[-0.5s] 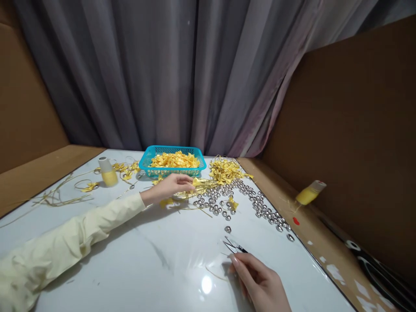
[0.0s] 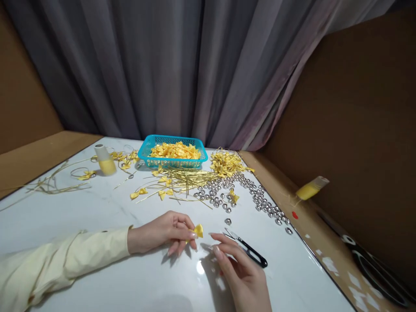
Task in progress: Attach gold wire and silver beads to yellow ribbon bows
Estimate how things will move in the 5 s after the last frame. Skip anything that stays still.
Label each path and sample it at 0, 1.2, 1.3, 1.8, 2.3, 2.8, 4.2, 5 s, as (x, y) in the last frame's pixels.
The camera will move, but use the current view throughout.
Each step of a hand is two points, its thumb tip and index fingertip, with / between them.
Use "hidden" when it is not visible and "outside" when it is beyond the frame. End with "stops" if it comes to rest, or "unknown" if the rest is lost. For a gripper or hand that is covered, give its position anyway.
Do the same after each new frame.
yellow ribbon bow: (197, 232) (186, 238) (187, 239) (191, 251) (190, 255) (196, 249) (198, 238) (198, 237)
thin sewing needle with thread: (207, 245) (202, 242) (202, 242) (196, 257) hidden hidden (204, 244) (200, 248)
left hand: (198, 233)/(193, 233) (193, 237)/(203, 227) (194, 238)/(200, 229) (200, 250)/(196, 238) (199, 255)/(201, 238) (199, 260)/(199, 255) (197, 237)/(195, 246) (196, 236)/(193, 243)
right hand: (217, 250)/(213, 256) (210, 249)/(203, 246) (209, 250)/(202, 247) (204, 255)/(195, 248) (201, 257)/(188, 253) (209, 251)/(199, 250) (212, 254)/(203, 254) (207, 257)/(197, 263)

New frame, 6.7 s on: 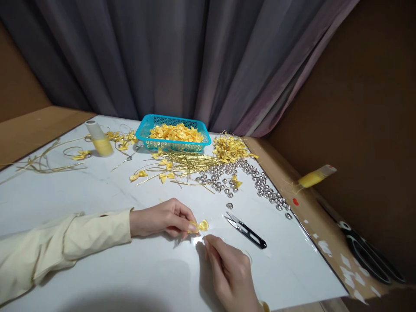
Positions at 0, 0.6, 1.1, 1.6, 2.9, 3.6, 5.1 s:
yellow ribbon bow: (200, 226) (202, 224) (201, 231) (219, 223) (193, 226) stops
thin sewing needle with thread: (201, 236) (203, 233) (203, 236) (221, 228) hidden hidden hidden
left hand: (198, 231)/(195, 235) (199, 226)/(195, 232) (201, 236)/(196, 241) (195, 231)/(201, 230) (191, 254)/(208, 275) (191, 259)/(206, 277) (193, 265)/(202, 285)
right hand: (213, 247)/(203, 255) (213, 245)/(202, 247) (212, 245)/(199, 250) (224, 237)/(217, 239) (198, 259)/(192, 256) (199, 260)/(192, 255) (198, 269)/(185, 265)

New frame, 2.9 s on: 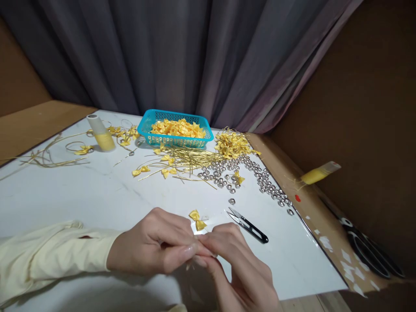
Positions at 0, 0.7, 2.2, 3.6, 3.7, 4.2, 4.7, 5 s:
left hand: (195, 247)/(213, 268) (196, 253)/(210, 270) (197, 259)/(206, 277) (194, 264)/(205, 285) (196, 263)/(207, 285) (197, 262)/(205, 285) (197, 260)/(199, 288) (196, 262)/(196, 290)
right hand: (202, 253)/(197, 250) (204, 254)/(197, 248) (203, 262)/(190, 258) (213, 263)/(193, 257) (213, 265)/(193, 258) (210, 263)/(191, 259) (210, 262)/(191, 257) (211, 262)/(192, 254)

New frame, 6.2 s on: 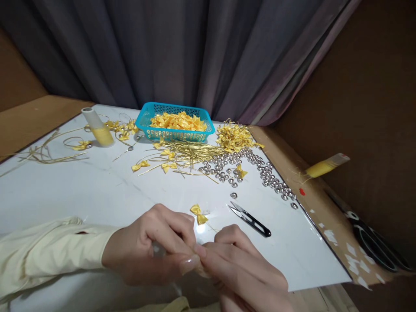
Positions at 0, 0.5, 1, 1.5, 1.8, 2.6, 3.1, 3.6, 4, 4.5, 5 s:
left hand: (201, 263)/(192, 290) (199, 262)/(198, 286) (200, 261)/(213, 277) (202, 270)/(214, 283) (201, 262)/(211, 281) (193, 268)/(219, 285) (196, 272)/(208, 285) (176, 266)/(212, 268) (179, 266)/(216, 271) (180, 249)/(179, 258) (177, 251)/(177, 253)
right hand: (214, 262)/(193, 256) (214, 262)/(190, 257) (208, 254)/(198, 249) (209, 256)/(198, 246) (209, 255)/(198, 248) (207, 262)/(199, 253) (203, 261)/(195, 254) (203, 252)/(203, 245) (200, 244)/(193, 251) (184, 229)/(174, 258) (185, 226)/(174, 270)

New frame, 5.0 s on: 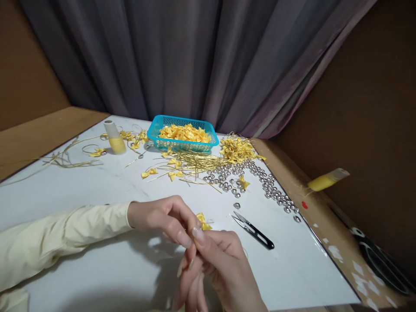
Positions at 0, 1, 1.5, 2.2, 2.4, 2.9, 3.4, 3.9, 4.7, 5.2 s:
left hand: (189, 249)/(188, 252) (191, 256)/(181, 255) (188, 254)/(181, 255) (192, 260)/(180, 262) (188, 267)/(186, 273) (188, 266)/(184, 272) (188, 264)/(193, 275) (188, 268)/(236, 220) (182, 286)/(194, 291) (181, 286)/(194, 289)
right hand: (196, 227)/(184, 268) (193, 231)/(186, 273) (192, 231)/(187, 278) (198, 235)/(186, 279) (196, 234)/(187, 280) (191, 238)/(184, 287) (191, 234)/(187, 288) (206, 256)/(198, 241) (205, 236)/(182, 252) (206, 234)/(182, 258)

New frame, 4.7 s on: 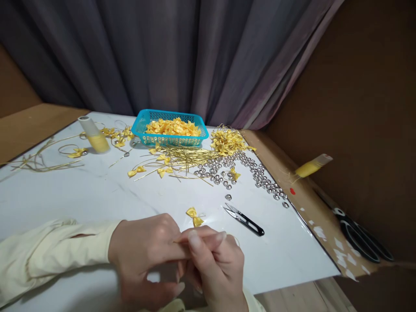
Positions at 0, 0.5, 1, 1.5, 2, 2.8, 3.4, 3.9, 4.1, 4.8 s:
right hand: (189, 233)/(168, 250) (191, 231)/(169, 257) (191, 229)/(170, 261) (185, 240)/(166, 242) (190, 239)/(168, 248) (181, 244)/(166, 246) (187, 241)/(166, 247) (171, 259)/(174, 222) (178, 250)/(182, 218) (206, 231)/(202, 222)

